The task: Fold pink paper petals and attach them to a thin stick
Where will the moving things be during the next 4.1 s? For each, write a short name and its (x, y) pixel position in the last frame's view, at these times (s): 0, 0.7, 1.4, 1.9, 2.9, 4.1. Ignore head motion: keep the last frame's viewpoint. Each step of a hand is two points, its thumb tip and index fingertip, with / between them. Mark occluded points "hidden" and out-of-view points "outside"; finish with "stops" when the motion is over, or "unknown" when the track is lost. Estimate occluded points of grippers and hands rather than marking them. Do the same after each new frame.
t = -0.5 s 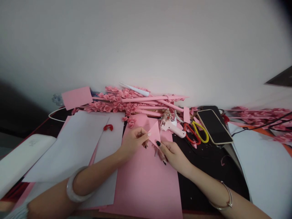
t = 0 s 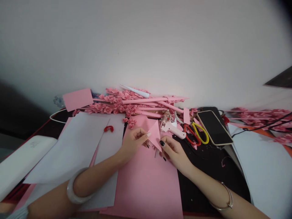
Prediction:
small pink paper square: (155, 135) (154, 150) (156, 150) (157, 153) (158, 145) (156, 141)
left hand: (150, 134)/(147, 138) (154, 143)/(152, 144) (154, 144)/(150, 147) (154, 146)/(153, 149) (150, 135)/(143, 141) (155, 139)/(154, 147)
right hand: (161, 142)/(163, 150) (160, 145)/(158, 149) (162, 142)/(163, 148) (160, 146)/(162, 153) (168, 134)/(175, 146) (163, 139)/(160, 140)

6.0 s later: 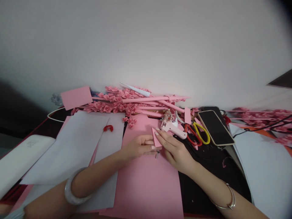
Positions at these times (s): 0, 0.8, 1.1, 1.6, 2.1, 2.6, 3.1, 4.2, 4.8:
small pink paper square: (156, 139) (155, 139) (155, 139) (157, 140) (161, 145) (162, 146) (162, 148) (156, 137) (160, 150)
left hand: (159, 147)/(164, 144) (160, 147)/(166, 141) (160, 147)/(165, 140) (159, 146)/(162, 142) (159, 150)/(163, 146) (159, 146)/(159, 154) (160, 151)/(154, 156) (153, 140)/(149, 145) (157, 152)/(150, 156)
right hand: (168, 147)/(156, 134) (165, 150)/(154, 134) (164, 150)/(154, 135) (165, 150)/(157, 135) (160, 147)/(162, 154) (160, 145)/(165, 153) (160, 146)/(165, 154) (161, 143)/(171, 154) (160, 147)/(167, 155)

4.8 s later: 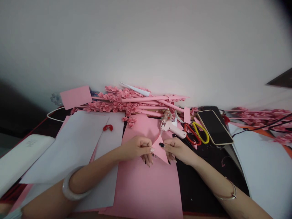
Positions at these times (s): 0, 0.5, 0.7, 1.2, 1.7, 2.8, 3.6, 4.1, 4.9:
small pink paper square: (160, 149) (159, 159) (160, 160) (160, 158) (158, 140) (155, 151) (156, 149) (159, 140) (154, 147)
left hand: (156, 151)/(150, 155) (156, 159)/(149, 162) (156, 160)/(149, 163) (157, 160)/(149, 163) (156, 145)/(154, 150) (153, 144)/(153, 148) (152, 142)/(152, 146) (146, 130)/(147, 128) (151, 141)/(152, 142)
right hand: (160, 146)/(166, 154) (160, 149)/(163, 151) (161, 146)/(166, 151) (167, 134)/(168, 149) (160, 142)/(164, 153) (159, 144)/(159, 152) (161, 140)/(165, 148) (168, 133)/(170, 141) (160, 145)/(159, 134)

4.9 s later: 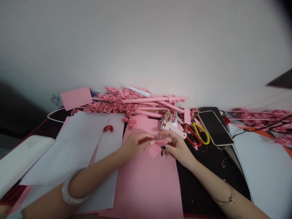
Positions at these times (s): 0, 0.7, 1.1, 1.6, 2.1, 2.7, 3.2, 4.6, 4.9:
small pink paper square: (155, 148) (156, 142) (155, 139) (154, 143) (156, 153) (158, 152) (159, 145) stops
left hand: (152, 142)/(152, 144) (153, 141)/(151, 147) (153, 138)/(156, 138) (148, 133)/(154, 139) (154, 146)/(156, 148) (155, 143)/(144, 148) (155, 148)/(152, 142) (153, 142)/(154, 145) (152, 141)/(155, 141)
right hand: (160, 146)/(160, 135) (162, 140)/(163, 143) (161, 142)/(161, 147) (166, 144)/(156, 140) (158, 146)/(162, 150) (162, 143)/(175, 151) (167, 137)/(176, 147) (161, 145)/(159, 149) (165, 144)/(158, 138)

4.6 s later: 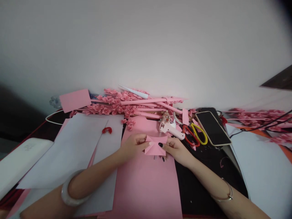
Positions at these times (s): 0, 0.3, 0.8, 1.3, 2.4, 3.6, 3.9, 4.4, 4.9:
left hand: (152, 143)/(153, 146) (151, 142)/(154, 141) (151, 143)/(155, 140) stops
right hand: (160, 145)/(158, 150) (164, 144)/(156, 139) (160, 145)/(154, 137) stops

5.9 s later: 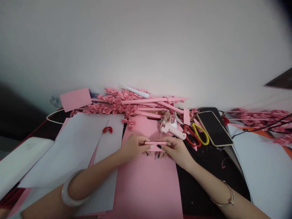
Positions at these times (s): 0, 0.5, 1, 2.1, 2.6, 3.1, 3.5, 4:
small pink paper square: (156, 146) (157, 158) (157, 154) (155, 150) (155, 148) (153, 142) stops
left hand: (151, 147)/(152, 149) (153, 157)/(150, 161) (154, 154)/(149, 157) (152, 142)/(139, 144) (156, 157)/(159, 140) (156, 149)/(155, 137) (155, 147)/(154, 136) (154, 146)/(154, 136)
right hand: (159, 146)/(155, 143) (157, 151)/(162, 159) (160, 146)/(172, 154) (160, 144)/(163, 150) (161, 143)/(160, 142) (159, 149)/(158, 136) stops

